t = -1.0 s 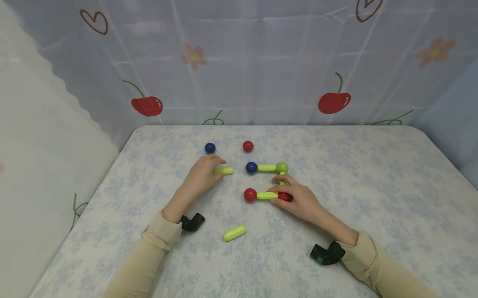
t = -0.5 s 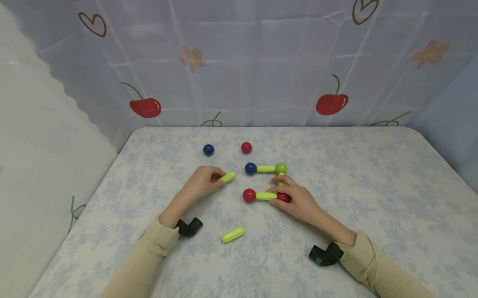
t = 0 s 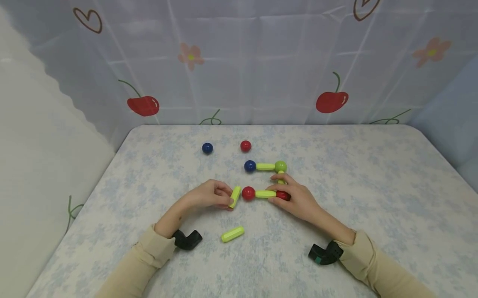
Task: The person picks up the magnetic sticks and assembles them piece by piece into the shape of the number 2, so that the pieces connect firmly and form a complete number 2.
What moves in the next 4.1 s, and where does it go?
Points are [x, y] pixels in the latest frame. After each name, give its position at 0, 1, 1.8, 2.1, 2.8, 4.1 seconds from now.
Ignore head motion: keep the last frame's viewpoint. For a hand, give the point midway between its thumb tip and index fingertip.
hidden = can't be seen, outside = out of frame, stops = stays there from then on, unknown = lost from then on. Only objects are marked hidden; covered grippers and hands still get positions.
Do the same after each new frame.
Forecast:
lime green magnetic stick: [235, 197] [244, 205] [248, 202] stops
red magnetic ball: [246, 146] [246, 146] [246, 146] [246, 146] [246, 146] [266, 205]
left hand: [235, 199] [247, 207] [249, 184] stops
right hand: [270, 196] [269, 191] [267, 187] [271, 181] [248, 141] [265, 206]

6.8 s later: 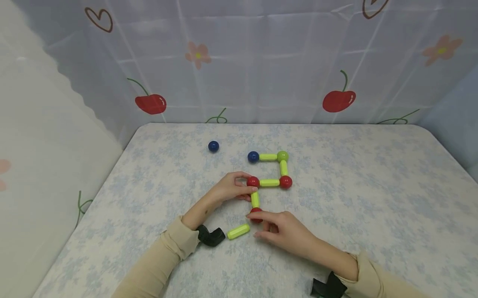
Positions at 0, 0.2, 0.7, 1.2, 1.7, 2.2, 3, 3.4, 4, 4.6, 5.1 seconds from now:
lime green magnetic stick: [238, 232] [238, 232] [238, 232] [238, 232] [266, 217] [278, 218] [274, 216] stops
blue magnetic ball: [214, 147] [214, 147] [214, 147] [214, 147] [214, 147] [214, 147] [214, 147] [214, 147] [214, 147] [227, 154] [278, 198]
left hand: [257, 184] [257, 184] [257, 184] [257, 184] [257, 185] [256, 184] [257, 183] [255, 178] [213, 142] [234, 155] [282, 199]
right hand: [253, 225] [248, 232] [248, 234] [246, 233] [273, 220] [284, 219] [282, 218] [281, 218] [282, 219] [283, 218] [286, 212]

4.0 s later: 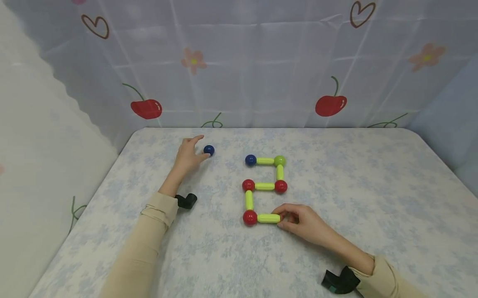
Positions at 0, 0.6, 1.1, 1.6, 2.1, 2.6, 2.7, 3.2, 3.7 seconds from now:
blue magnetic ball: [209, 151] [222, 157] [272, 200] [280, 204] [293, 208] [288, 218] stops
left hand: [209, 145] [229, 158] [277, 200] [285, 207] [254, 203] [252, 212] stops
right hand: [277, 221] [278, 220] [281, 213] [285, 204] [295, 208] [291, 219] stops

